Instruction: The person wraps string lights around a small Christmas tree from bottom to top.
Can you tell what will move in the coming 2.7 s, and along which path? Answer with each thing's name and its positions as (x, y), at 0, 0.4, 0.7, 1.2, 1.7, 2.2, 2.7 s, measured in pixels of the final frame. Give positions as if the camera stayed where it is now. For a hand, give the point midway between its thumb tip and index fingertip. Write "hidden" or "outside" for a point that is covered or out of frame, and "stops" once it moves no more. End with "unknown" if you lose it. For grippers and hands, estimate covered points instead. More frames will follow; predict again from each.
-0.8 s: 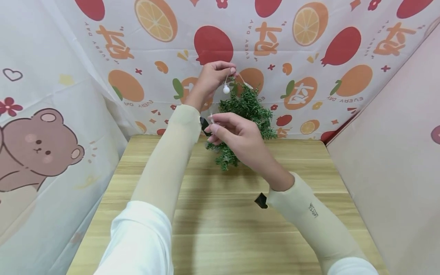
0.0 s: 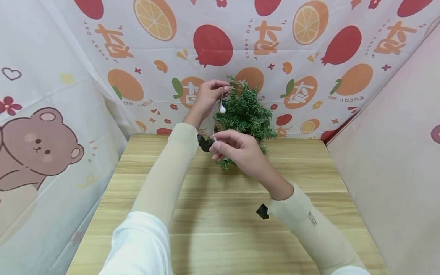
string lights with white bulbs: (223, 109) (224, 125) (227, 132) (235, 131) (245, 129) (246, 131) (250, 129)
left hand: (217, 85) (216, 96) (215, 103) (226, 116) (238, 122) (239, 121) (241, 116)
right hand: (202, 143) (217, 148) (234, 143) (250, 131) (256, 111) (266, 98) (267, 96)

